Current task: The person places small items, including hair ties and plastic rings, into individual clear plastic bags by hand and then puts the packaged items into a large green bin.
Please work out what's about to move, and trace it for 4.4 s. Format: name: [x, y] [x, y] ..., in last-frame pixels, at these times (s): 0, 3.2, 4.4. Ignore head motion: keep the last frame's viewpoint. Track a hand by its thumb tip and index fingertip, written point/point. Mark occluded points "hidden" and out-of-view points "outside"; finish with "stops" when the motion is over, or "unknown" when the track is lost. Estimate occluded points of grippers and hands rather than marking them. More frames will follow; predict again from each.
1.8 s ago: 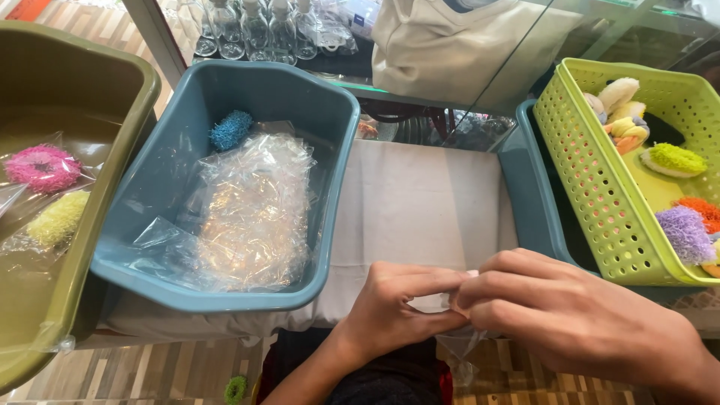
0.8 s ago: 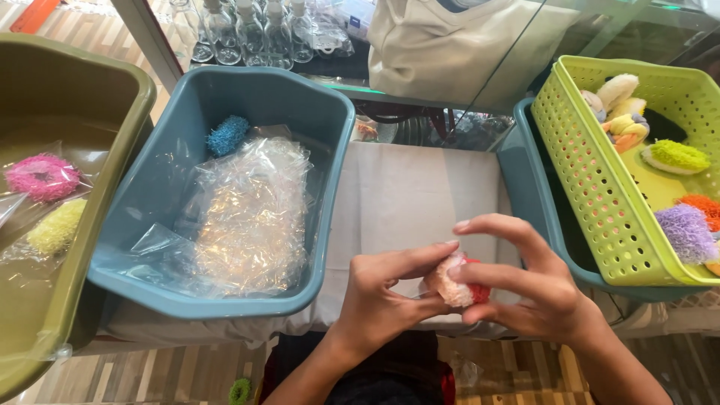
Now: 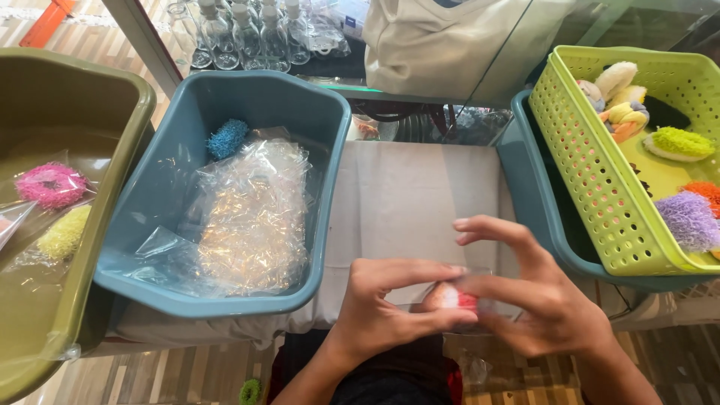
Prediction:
red, white and peach fuzzy scrunchie: [452, 299] [59, 207] [59, 207]
clear plastic bag: [448, 301] [55, 201] [55, 201]
green and white fuzzy scrunchie: [678, 144] [553, 256] [385, 100]
left hand: [463, 317]/[456, 268] [252, 199]/[252, 160] [239, 168]/[216, 126]
right hand: [474, 297]/[465, 279] [547, 274]/[543, 209] [332, 110]/[366, 89]

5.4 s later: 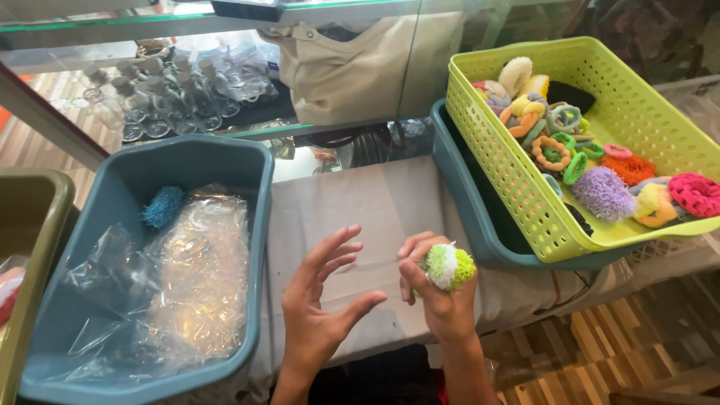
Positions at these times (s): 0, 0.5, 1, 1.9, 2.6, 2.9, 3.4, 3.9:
green and white fuzzy scrunchie: [448, 267] [447, 274] [459, 276] [380, 282] [384, 301] [388, 292] [395, 281] [389, 272]
clear plastic bag: [380, 270] [368, 274] [363, 290] [376, 303] [381, 312] [383, 299] [387, 285] [385, 274]
left hand: [384, 289]/[353, 237] [375, 285]/[368, 263] [356, 299]/[350, 295] [357, 294]/[347, 271] [377, 312]/[361, 265] [387, 304]/[368, 255] [408, 291]/[387, 240] [403, 289]/[377, 237]
right hand: [403, 267]/[411, 260] [397, 272]/[410, 259] [473, 316]/[489, 242] [402, 315]/[365, 295] [410, 318]/[370, 292] [407, 313]/[367, 282] [390, 291]/[395, 272] [395, 306]/[376, 270]

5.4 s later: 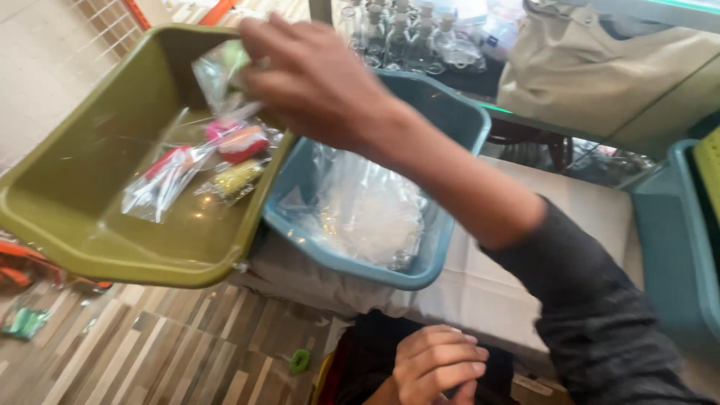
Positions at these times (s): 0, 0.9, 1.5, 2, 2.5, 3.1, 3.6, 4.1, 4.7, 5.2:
green and white fuzzy scrunchie: [233, 62] [222, 126] stops
clear plastic bag: [223, 79] [221, 129] stops
blue fuzzy scrunchie: [373, 126] [373, 126] [454, 69] [708, 168] outside [702, 360] outside outside [714, 365] [682, 335]
clear plastic bag: hidden hidden hidden hidden [638, 174] [677, 308] [670, 328] [657, 332] [641, 320] [656, 339]
left hand: [477, 367]/[475, 360] [431, 372]/[428, 376] [418, 209]/[421, 179] [387, 180]/[386, 160] [599, 207]/[602, 170] [653, 286]/[673, 269] [653, 329]/[653, 309] [638, 336]/[648, 314] [628, 335]/[641, 314] [623, 344]/[645, 301]
right hand: [258, 74]/[250, 81] [377, 120]/[370, 111] [461, 97]/[467, 70] [625, 180]/[676, 136] [615, 198]/[689, 185] [612, 319]/[659, 326] [711, 360]/outside outside [699, 396]/[710, 339] [661, 352]/[677, 294]

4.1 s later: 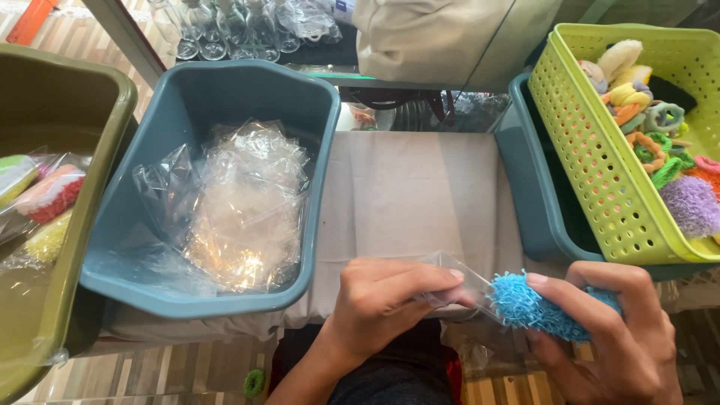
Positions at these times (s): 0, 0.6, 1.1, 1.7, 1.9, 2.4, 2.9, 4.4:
blue fuzzy scrunchie: [540, 305] [512, 302] [482, 284] [445, 265] [441, 275] [397, 186] hidden [56, 196]
clear plastic bag: [459, 290] [451, 280] [467, 294] [443, 262] [442, 272] [396, 180] hidden [36, 186]
left hand: [454, 295]/[454, 274] [450, 294]/[453, 273] [458, 298]/[461, 256] [442, 259]/[443, 234] [435, 259]/[445, 238] [404, 298]/[348, 238] [376, 334]/[345, 296] [212, 280]/[214, 271]
right hand: [530, 328]/[542, 279] [520, 323]/[509, 276] [481, 299]/[474, 247] [447, 295]/[457, 251] [445, 294]/[448, 258] [436, 212]/[435, 201] outside [559, 295]/[566, 249]

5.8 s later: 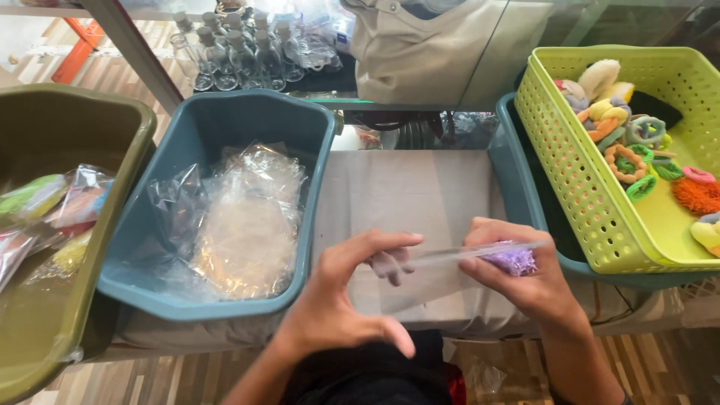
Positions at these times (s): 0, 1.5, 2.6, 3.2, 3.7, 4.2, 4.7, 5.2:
purple fuzzy scrunchie: [510, 258] [460, 329] [443, 285] [435, 288] [438, 273] [400, 291] [248, 281] [156, 298]
clear plastic bag: [433, 273] [443, 323] [441, 295] [438, 283] [437, 274] [399, 284] [257, 271] [155, 287]
left hand: [423, 339]/[423, 254] [414, 298]/[415, 274] [430, 300]/[425, 263] [424, 278]/[426, 254] [414, 286]/[406, 260] [360, 295]/[352, 287] [213, 295]/[159, 293] [78, 305]/[35, 304]
right hand: [462, 271]/[467, 266] [486, 353]/[435, 288] [466, 309]/[441, 274] [448, 340]/[435, 287] [450, 298]/[435, 275] [424, 287]/[417, 281] [261, 305]/[228, 250] [114, 278]/[102, 263]

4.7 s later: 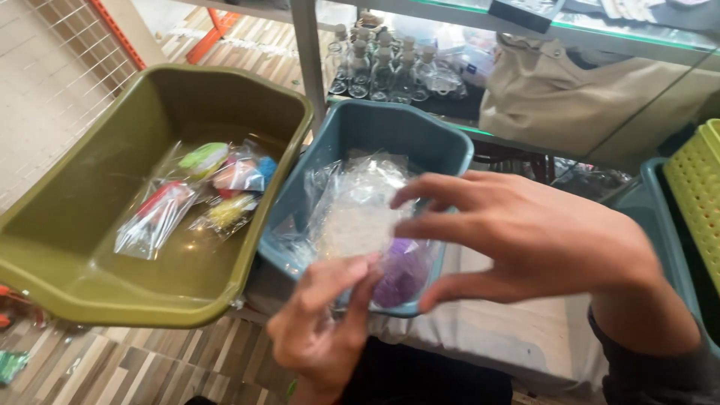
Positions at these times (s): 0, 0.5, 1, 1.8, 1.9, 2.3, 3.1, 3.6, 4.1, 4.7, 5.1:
purple fuzzy scrunchie: [398, 273] [320, 264] [255, 237] [167, 200] stops
clear plastic bag: [401, 266] [312, 255] [251, 236] [175, 212] stops
clear plastic bag: hidden hidden hidden hidden hidden [348, 238] [353, 192] [375, 197] [356, 209] [454, 205] [582, 259]
left hand: [381, 277]/[355, 263] [275, 254]/[257, 245] [174, 288]/[125, 269] [362, 236]/[358, 217] [365, 240]/[359, 195] [336, 242]/[335, 226] [356, 194]/[353, 176] [362, 198]/[368, 189] [344, 229]/[344, 214] [439, 203]/[438, 189] [541, 254]/[547, 238]
right hand: [428, 299]/[404, 240] [331, 240]/[327, 225] [140, 145]/[110, 117] [408, 164]/[409, 156] [428, 161]/[430, 149] [678, 320]/[650, 278] outside outside outside outside outside

